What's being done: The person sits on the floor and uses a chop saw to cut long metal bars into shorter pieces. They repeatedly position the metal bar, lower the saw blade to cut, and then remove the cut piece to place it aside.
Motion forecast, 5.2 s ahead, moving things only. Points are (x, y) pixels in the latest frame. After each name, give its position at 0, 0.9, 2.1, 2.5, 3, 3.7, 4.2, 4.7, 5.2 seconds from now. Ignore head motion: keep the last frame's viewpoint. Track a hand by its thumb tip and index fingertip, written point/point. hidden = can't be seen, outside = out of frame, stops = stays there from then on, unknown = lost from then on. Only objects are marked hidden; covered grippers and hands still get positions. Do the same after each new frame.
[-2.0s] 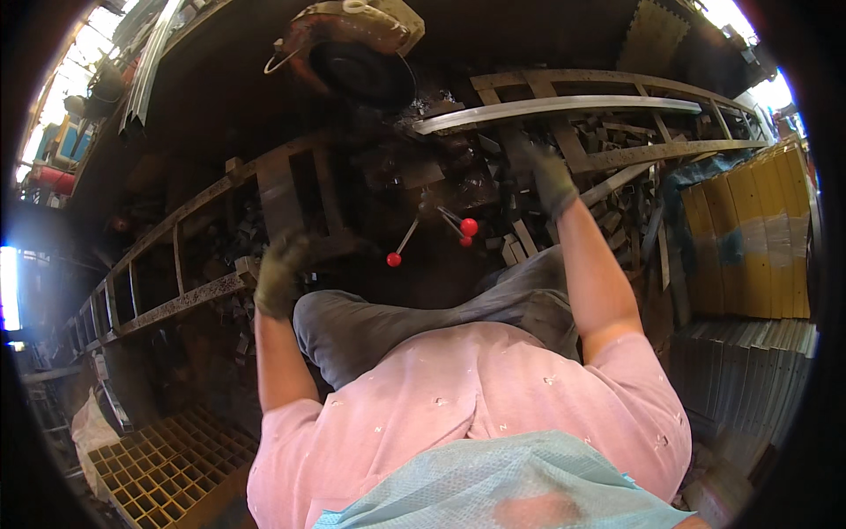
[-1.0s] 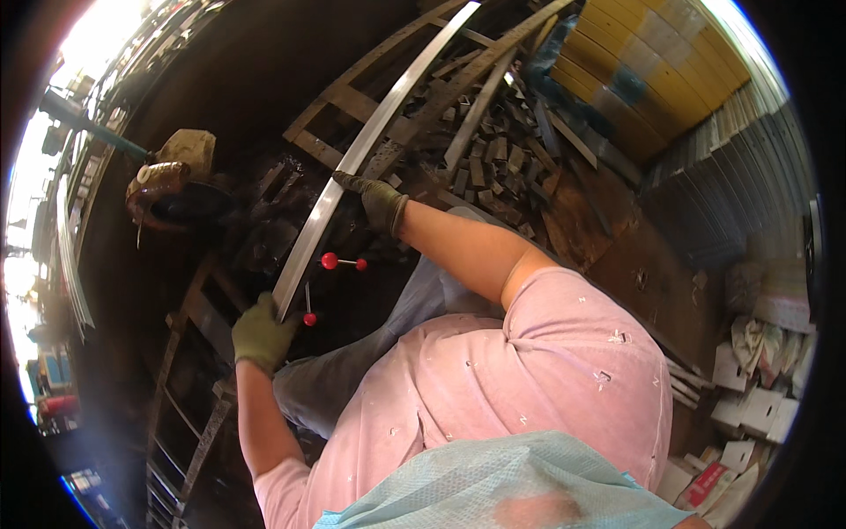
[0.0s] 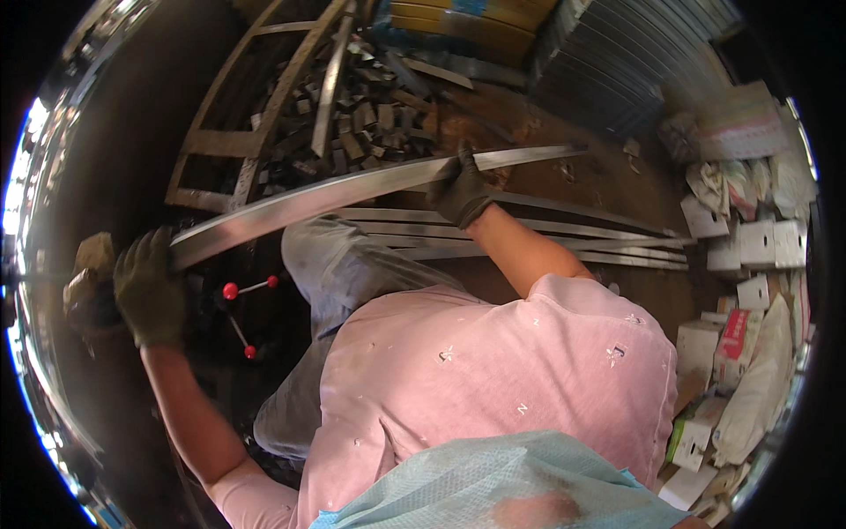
shorter silver metal bar: (410, 175) (435, 162) hidden hidden hidden hidden hidden hidden hidden
teal cordless drill: hidden hidden hidden hidden (316, 156) (79, 460) (89, 467) (155, 526) outside
left hand: (166, 262)/(161, 231) (218, 378)/(193, 373) (293, 419)/(312, 445) (294, 418)/(317, 446) (302, 444)/(324, 441) outside outside outside outside
right hand: (462, 141)/(457, 166) (418, 134)/(407, 142) (311, 175)/(304, 162) (351, 164)/(345, 147) (339, 172)/(337, 154) (80, 469)/(94, 463) (97, 473)/(97, 475) outside outside

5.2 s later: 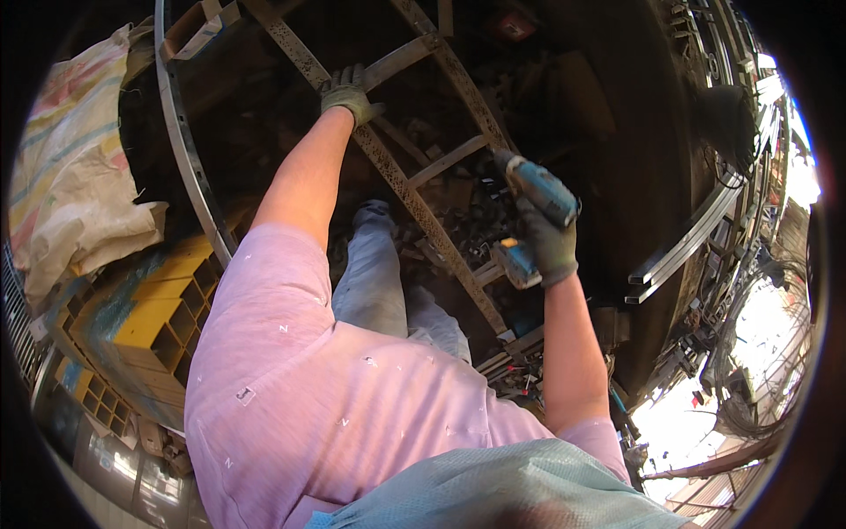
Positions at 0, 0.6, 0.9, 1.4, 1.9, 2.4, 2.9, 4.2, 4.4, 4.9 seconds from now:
teal cordless drill: (539, 192) (493, 56) (489, 50) (483, 50) (477, 40) (476, 42) (510, 92) (426, 183) (398, 123) (374, 95)
right hand: (522, 207)/(525, 190) (476, 63)/(482, 65) (469, 58)/(474, 60) (461, 59)/(472, 62) (450, 40)/(472, 54) (455, 49)/(469, 51) (491, 98)/(496, 90) (417, 211)/(415, 187) (388, 148)/(392, 132) (358, 109)/(368, 102)

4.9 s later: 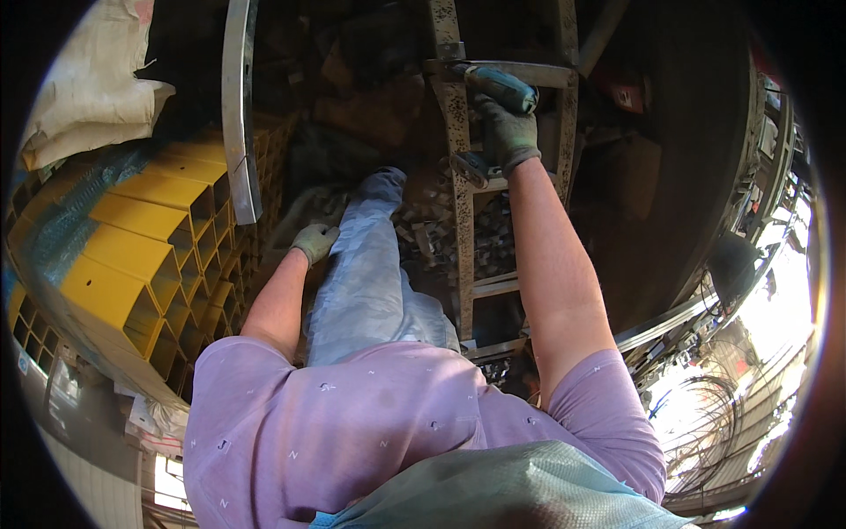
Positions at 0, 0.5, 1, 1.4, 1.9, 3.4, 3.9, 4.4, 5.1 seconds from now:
teal cordless drill: (501, 90) (479, 86) (495, 94) (497, 93) (496, 89) (533, 231) (508, 291) (491, 309) (463, 368)
short metal stop crosspiece: (516, 73) (516, 73) (516, 73) (516, 73) (516, 73) (520, 68) (486, 128) (445, 134) hidden
left hand: (339, 229)/(329, 230) (352, 215)/(341, 217) (351, 205)/(338, 206) (349, 208)/(333, 207) (347, 206)/(332, 206) (507, 88)/(498, 61) (470, 113)/(481, 101) (445, 108)/(460, 104) (480, 315)/(456, 318)
right hand: (478, 94)/(486, 90) (461, 92)/(477, 78) (469, 99)/(483, 92) (471, 99)/(483, 95) (470, 95)/(485, 89) (511, 245)/(521, 231) (491, 298)/(498, 289) (473, 313)/(484, 303) (446, 377)/(475, 359)

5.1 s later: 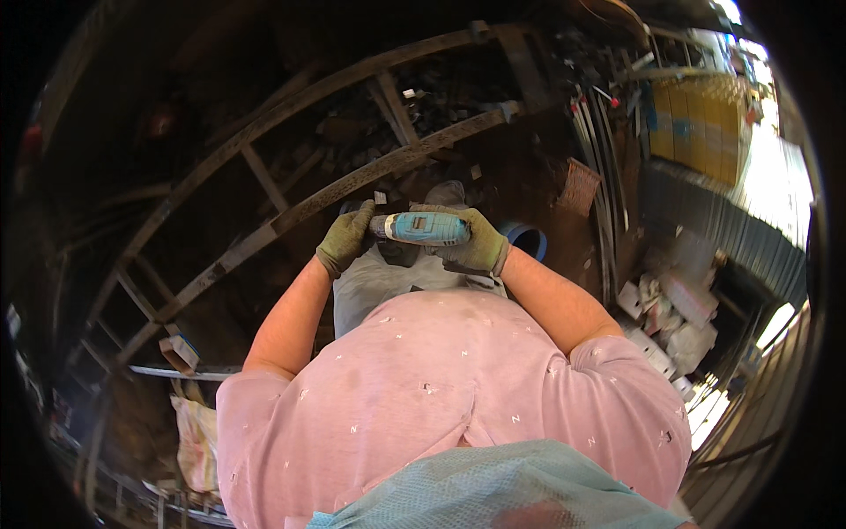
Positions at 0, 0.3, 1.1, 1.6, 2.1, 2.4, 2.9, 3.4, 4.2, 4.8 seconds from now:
teal cordless drill: (426, 229) (498, 219) (617, 213) (602, 243) (644, 191) (650, 147) (633, 114) (626, 114) hidden hidden
left hand: (373, 202)/(381, 228) (400, 194)/(399, 217) (477, 120)/(460, 126) (527, 102)/(503, 99) (541, 110)/(516, 111) (529, 131)/(511, 138) (564, 143)/(551, 152) (496, 145)/(494, 148) (439, 181)/(435, 183) (514, 133)/(504, 130)
right hand: (432, 255)/(413, 213) (498, 244)/(490, 204) (612, 212)/(614, 209) (598, 243)/(596, 247) (640, 194)/(638, 199) (649, 154)/(648, 150) (635, 120)/(631, 115) (625, 122)/(628, 120) (598, 108)/(598, 104) (596, 125)/(596, 116)

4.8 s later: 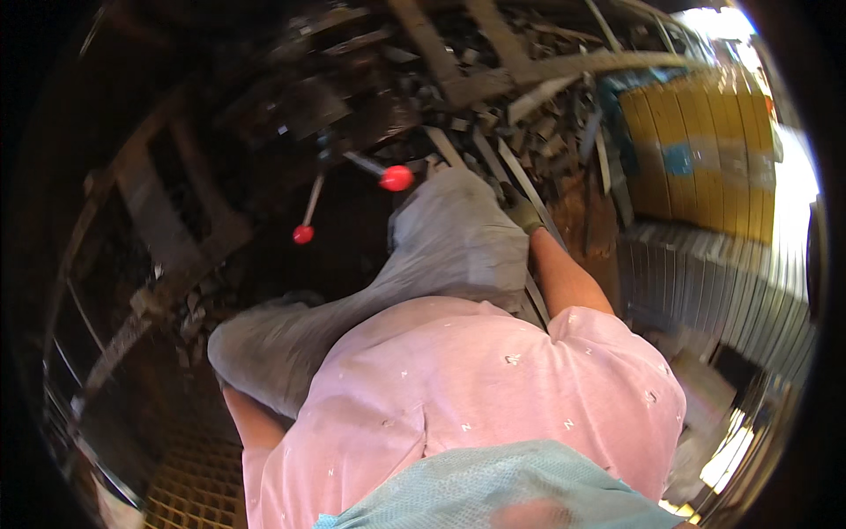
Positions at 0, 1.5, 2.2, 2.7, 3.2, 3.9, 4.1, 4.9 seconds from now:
long silver metal bar: hidden (516, 266) (577, 285) (612, 336) (567, 319) (531, 341) (513, 341) (292, 313)
left hand: (258, 292)/(256, 283) (179, 325)/(177, 320) (212, 249)/(200, 222) (592, 205)/(592, 193) (516, 22)/(568, 21) (268, 329)/(353, 178) (443, 373)/(472, 307) (168, 338)/(169, 324)
right hand: (496, 203)/(502, 182) (472, 217)/(482, 205) (551, 238)/(553, 223) (599, 293)/(609, 264) (592, 374)/(582, 359) (595, 349)/(585, 341) (596, 331)/(574, 322) (651, 220)/(621, 193)

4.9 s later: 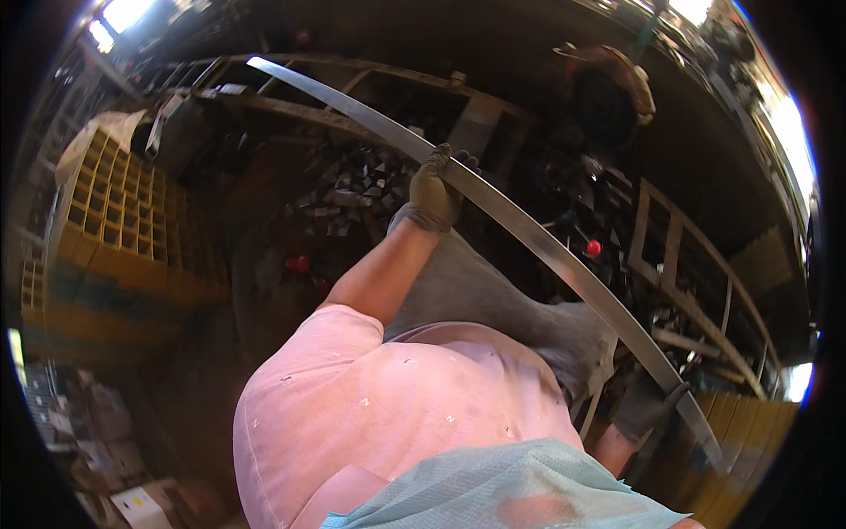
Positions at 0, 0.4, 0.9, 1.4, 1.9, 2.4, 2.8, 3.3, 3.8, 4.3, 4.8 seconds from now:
long silver metal bar: (516, 221) (495, 176) (447, 129) (445, 111) (475, 110) (479, 109) (471, 112) (466, 123) (455, 118) (411, 94) (461, 124)
vise handle with three red knobs: (575, 235) (575, 235) (575, 235) (575, 235) (575, 235) (575, 235) (575, 235) (558, 245) (560, 272) (569, 244) (555, 250)
left hand: (438, 151)/(447, 151) (384, 102)/(394, 106) (373, 89)/(381, 92) (371, 86)/(365, 64) (427, 104)/(434, 98) (433, 110)/(443, 91) (436, 100)/(444, 95) (431, 103)/(437, 95) (435, 101)/(437, 97) (442, 105)/(447, 96) (436, 102)/(438, 98)
right hand: (686, 386)/(678, 358) (728, 386)/(724, 367) (655, 260)/(635, 243) (616, 195)/(598, 186) (606, 182)/(596, 186) (622, 193)/(633, 190) (615, 189)/(623, 194) (576, 263)/(583, 268) (535, 280)/(545, 275) (572, 257)/(589, 264) (566, 260)/(574, 267)

